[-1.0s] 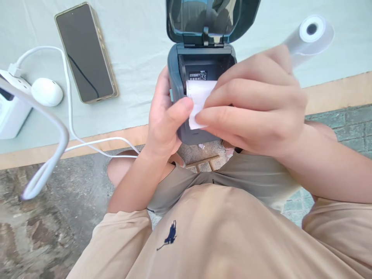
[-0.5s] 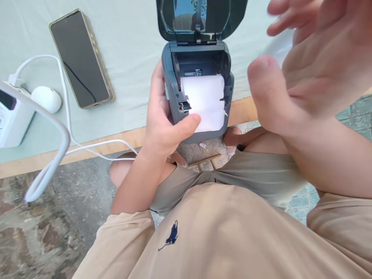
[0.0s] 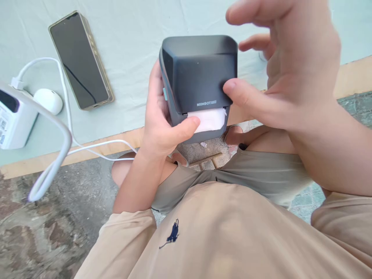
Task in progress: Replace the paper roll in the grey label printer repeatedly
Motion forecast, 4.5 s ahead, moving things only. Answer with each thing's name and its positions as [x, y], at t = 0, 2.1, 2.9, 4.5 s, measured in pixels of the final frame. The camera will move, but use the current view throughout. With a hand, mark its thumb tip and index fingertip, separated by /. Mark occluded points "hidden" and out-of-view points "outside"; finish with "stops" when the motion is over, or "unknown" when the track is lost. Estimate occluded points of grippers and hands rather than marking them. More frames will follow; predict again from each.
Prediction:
grey label printer: [199, 87] [193, 83] [190, 80] [197, 93]
paper roll with wide toothed black core: [207, 120] [297, 55] [281, 54] [241, 88]
left hand: [207, 121]/[181, 54] [159, 82]/[182, 85] [160, 76]/[182, 37] [177, 90]/[176, 58]

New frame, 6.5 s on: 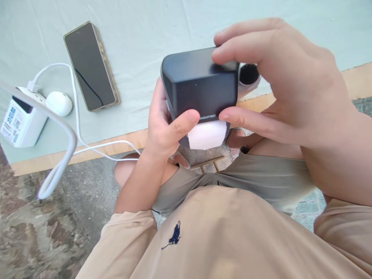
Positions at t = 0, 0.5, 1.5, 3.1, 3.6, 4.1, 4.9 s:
grey label printer: [201, 93] [202, 94] [198, 84] [199, 86] [197, 88] [199, 97] [199, 88]
paper roll with wide toothed black core: [248, 78] [248, 78] [248, 78] [248, 78] [249, 56] [226, 77] [199, 103]
paper roll with narrow black core: [208, 134] [208, 132] [201, 101] [294, 38] stops
left hand: [186, 120]/[185, 69] [161, 95]/[184, 69] [169, 96]/[181, 66] [162, 91]/[187, 68] [169, 91]/[182, 67] [180, 101]/[182, 67] [193, 126]/[172, 61]
right hand: [227, 113]/[210, 68] [234, 99]/[217, 62] [247, 18]/[217, 34] unknown

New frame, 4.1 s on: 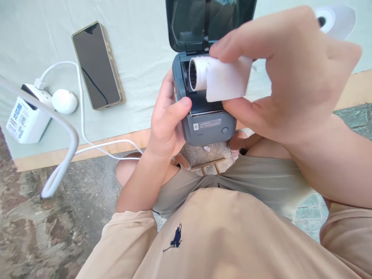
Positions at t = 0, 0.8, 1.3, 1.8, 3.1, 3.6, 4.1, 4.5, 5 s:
grey label printer: [205, 97] [204, 88] [207, 86] [212, 82] [206, 94] [208, 97] [212, 91] stops
paper roll with wide toothed black core: [236, 77] [207, 103] [211, 103] [214, 105] [213, 129] [213, 132] [212, 124] stops
left hand: [187, 100]/[189, 67] [197, 126]/[179, 60] [200, 127]/[183, 61] [201, 130]/[186, 62] [197, 107]/[185, 68] [200, 105]/[191, 70] [179, 107]/[146, 60] [147, 90]/[140, 115] [156, 102]/[139, 86]

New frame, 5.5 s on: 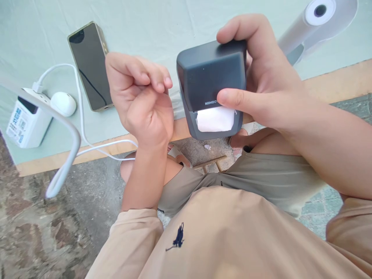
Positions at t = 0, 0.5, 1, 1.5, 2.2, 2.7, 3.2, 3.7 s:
left hand: [161, 84]/[141, 79] [159, 76]/[136, 71] [166, 73]/[136, 70] [186, 81]/[156, 80] unknown

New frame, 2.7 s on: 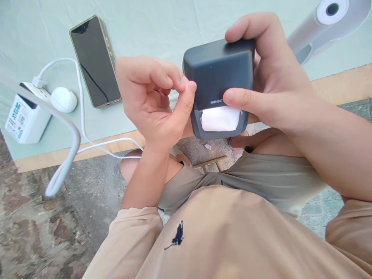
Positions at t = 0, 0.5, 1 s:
left hand: [189, 73]/[165, 82] [178, 64]/[163, 77] [172, 45]/[162, 57]
right hand: [223, 97]/[223, 46] [222, 97]/[224, 48] [230, 98]/[233, 42]

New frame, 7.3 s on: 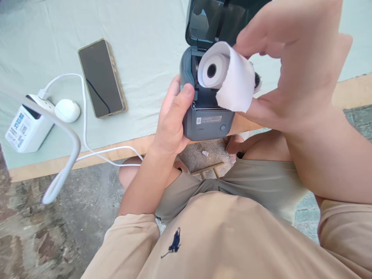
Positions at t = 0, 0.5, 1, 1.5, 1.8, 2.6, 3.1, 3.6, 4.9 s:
grey label printer: [208, 93] [209, 90] [208, 86] [202, 87] [207, 87] [215, 87] [202, 85] [209, 84] [212, 93]
paper roll with narrow black core: [224, 74] [219, 75] [213, 79] [203, 76] [209, 80] [214, 77] [201, 92] [211, 103] [213, 130]
left hand: [188, 77]/[199, 75] [189, 78]/[201, 74] [188, 75]/[198, 73] [192, 87]/[194, 77] [196, 90]/[198, 75] [202, 88]/[203, 73] [196, 96]/[190, 71] [206, 112]/[190, 63] [200, 96]/[203, 78]
right hand: [232, 94]/[230, 52] [242, 88]/[237, 79] [228, 93]/[225, 87] [220, 107]/[214, 94] [222, 99]/[219, 84] [223, 84]/[220, 81] [215, 114]/[207, 100] [282, 49]/outside [227, 109]/[211, 71]

